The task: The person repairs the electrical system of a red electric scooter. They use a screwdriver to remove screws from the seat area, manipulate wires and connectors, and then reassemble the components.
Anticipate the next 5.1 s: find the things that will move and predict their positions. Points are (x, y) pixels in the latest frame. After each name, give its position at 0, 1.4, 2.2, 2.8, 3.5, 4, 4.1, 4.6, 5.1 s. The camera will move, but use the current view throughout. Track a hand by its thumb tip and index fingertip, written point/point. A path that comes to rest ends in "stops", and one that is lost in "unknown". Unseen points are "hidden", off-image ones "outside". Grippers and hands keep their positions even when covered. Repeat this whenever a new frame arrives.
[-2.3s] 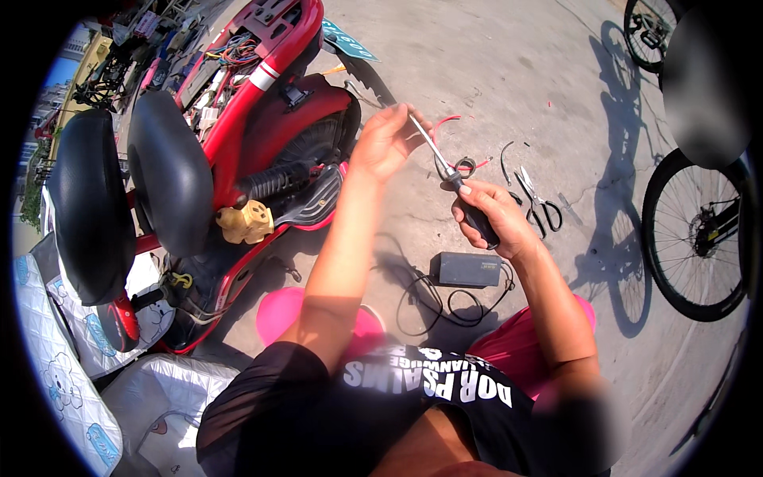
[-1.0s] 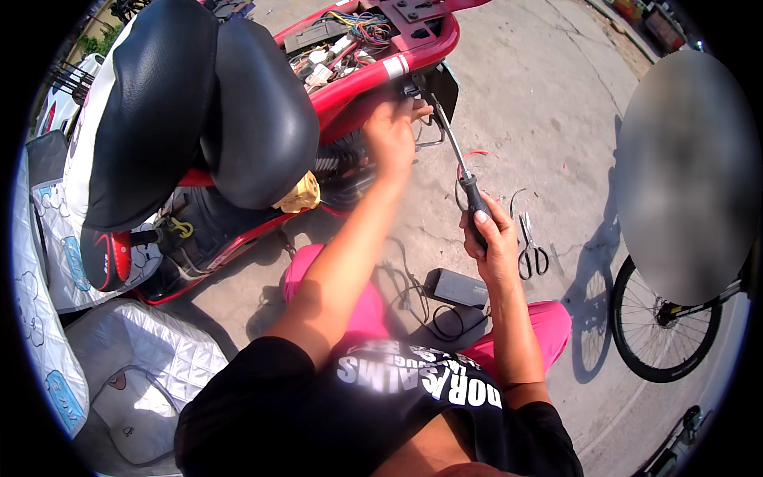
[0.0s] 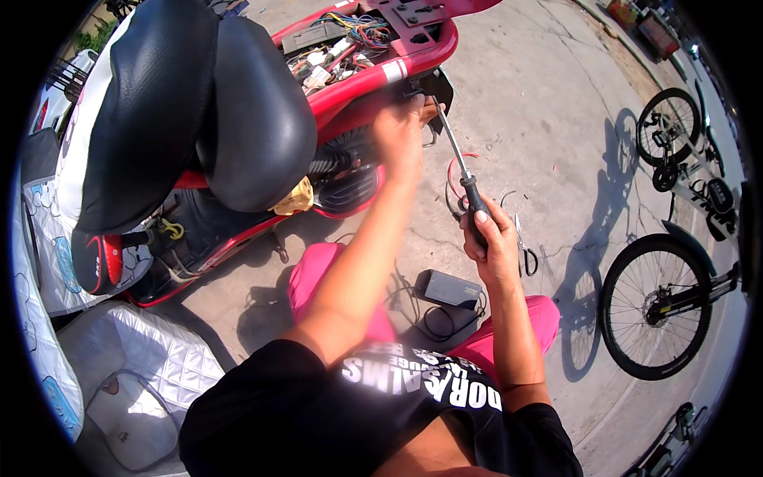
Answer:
black-handled screwdriver: (467, 180) (464, 185) (439, 175) (433, 167) (423, 171) stops
left hand: (414, 95)/(425, 100) (409, 89)/(412, 86) (411, 90)/(407, 78) (412, 91)/(409, 80) stops
right hand: (479, 214)/(470, 193) (480, 220)/(470, 200) (450, 206)/(447, 189) (444, 196)/(441, 180) (443, 205)/(436, 209) (440, 210)/(431, 214) (438, 213)/(430, 215) (457, 213)/(437, 214) (458, 214)/(435, 216)

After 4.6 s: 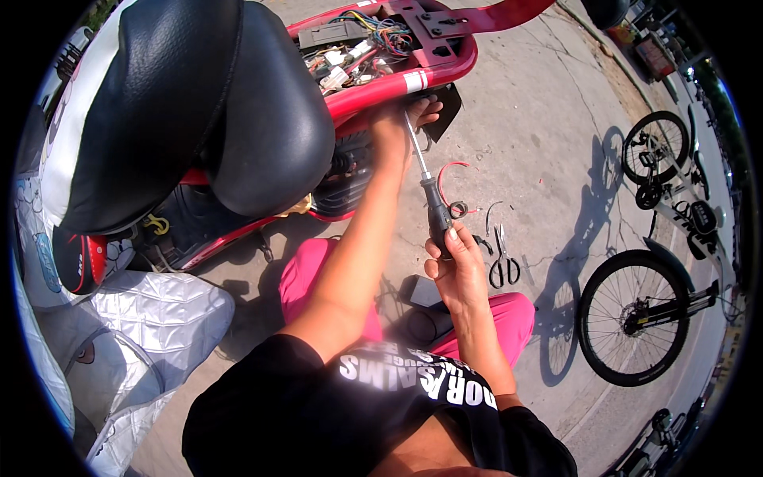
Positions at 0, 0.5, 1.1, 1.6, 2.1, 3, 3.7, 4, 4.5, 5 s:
right hand: (457, 226)/(435, 225) (458, 228)/(434, 227) (464, 228)/(446, 223) (460, 232)/(436, 232) (467, 229)/(438, 222) (452, 235)/(452, 218) (445, 236)/(433, 226) (456, 234)/(434, 222) (456, 231)/(440, 219) (449, 230)/(439, 221)

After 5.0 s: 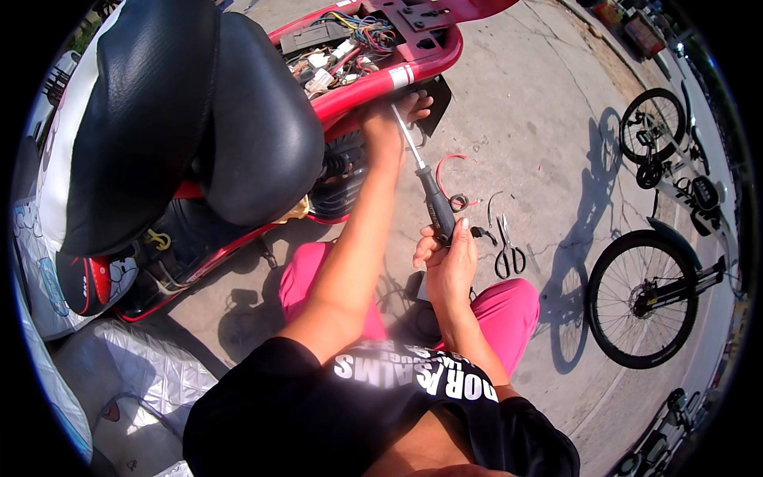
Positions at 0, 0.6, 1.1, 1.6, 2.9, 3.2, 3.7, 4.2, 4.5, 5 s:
black-handled screwdriver: (423, 172) (415, 173) (420, 172) (420, 171) (528, 346) (517, 351) (499, 358) (481, 365) (492, 416) (493, 378)
left hand: (413, 96)/(409, 85) (412, 93)/(411, 85) (410, 95)/(407, 86) (411, 94)/(408, 85) (418, 107)/(414, 104) (388, 128)/(396, 135) (382, 242)/(390, 241) (406, 357)/(415, 364) (386, 427)/(400, 425) (377, 50)/(372, 65)
right hand: (450, 225)/(439, 216) (438, 225)/(434, 212) (445, 223)/(442, 209) (460, 223)/(435, 211) (529, 350)/(526, 353) (475, 382)/(475, 388) (472, 386)/(473, 393) (480, 374)/(483, 375) (500, 422)/(492, 426) (511, 394)/(503, 391)

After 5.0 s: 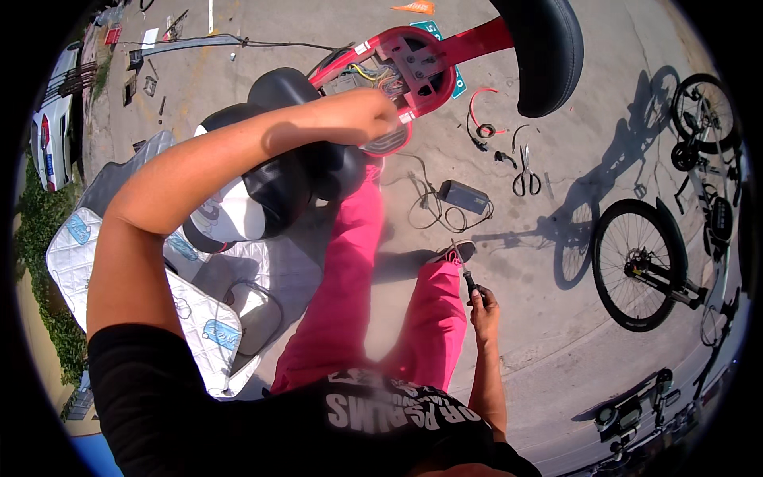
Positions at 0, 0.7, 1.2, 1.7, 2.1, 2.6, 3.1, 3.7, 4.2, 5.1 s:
black-handled screwdriver: (467, 275) (422, 239) (410, 240) (411, 239) (413, 237) (406, 239) (411, 242) (406, 237) (411, 198) (441, 127)
left hand: (381, 129)/(382, 131) (366, 125)/(398, 115) (360, 123)/(385, 119) (358, 126)/(394, 115) (354, 133)/(386, 120) (369, 130)/(385, 121) (398, 105)/(397, 113) (386, 95)/(383, 117) (384, 92)/(380, 109) (329, 168)/(349, 143)
right hand: (474, 290)/(473, 286) (431, 254)/(431, 253) (420, 254)/(419, 254) (420, 252)/(418, 251) (419, 245)/(418, 246) (410, 243)/(411, 243) (417, 261)/(412, 259) (411, 257)/(408, 251) (417, 215)/(413, 207) (458, 158)/(484, 143)

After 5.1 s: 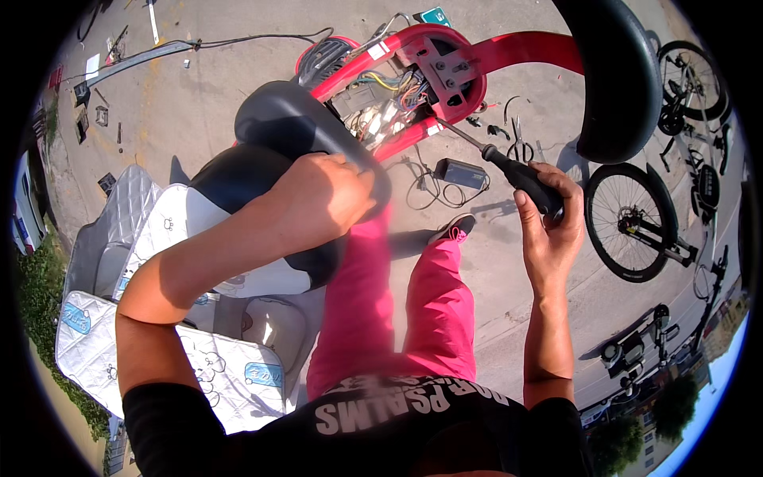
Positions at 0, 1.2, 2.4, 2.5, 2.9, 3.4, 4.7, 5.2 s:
black-handled screwdriver: (491, 154) (417, 111) (411, 115) (412, 113) (409, 112) (414, 117) (411, 116) (406, 120)
left hand: (364, 204)/(380, 171) (357, 219)/(364, 202) (351, 223)/(366, 198) (351, 224)/(367, 197) (350, 222)/(368, 198) (351, 221)/(372, 194) (353, 221)/(371, 195) (350, 220)/(367, 197)
right hand: (513, 190)/(538, 174) (445, 129)/(447, 105) (439, 127)/(438, 104) (440, 127)/(439, 104) (436, 125)/(436, 104) (442, 132)/(441, 110) (436, 131)/(434, 110) (431, 134)/(426, 114)

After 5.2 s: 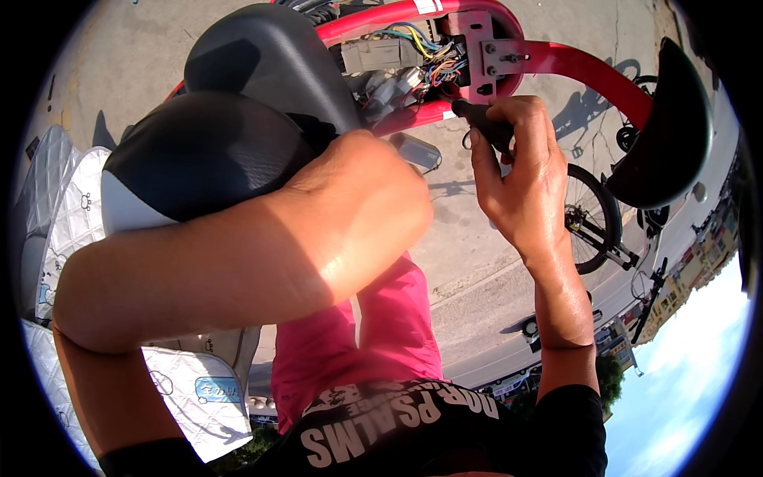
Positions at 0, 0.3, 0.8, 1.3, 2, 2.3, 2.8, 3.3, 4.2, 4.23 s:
black-handled screwdriver: (460, 107) (463, 111) (462, 104) (466, 106) (468, 107) (467, 105) (502, 119) (503, 113) (491, 101) (491, 101)
left hand: (361, 224)/(381, 193) (360, 224)/(386, 185) (361, 220)/(385, 184) (362, 219)/(384, 186) (360, 226)/(380, 193) (360, 214)/(373, 185) (391, 99)/(411, 97) (385, 105)/(385, 97) (387, 110)/(399, 92) (385, 111)/(398, 93)
right hand: (484, 133)/(495, 112) (490, 140)/(502, 120) (486, 128)/(500, 109) (491, 132)/(507, 111) (492, 129)/(505, 111) (486, 126)/(500, 110) (521, 152)/(533, 132) (514, 142)/(532, 128) (506, 129)/(524, 109) (507, 129)/(525, 109)

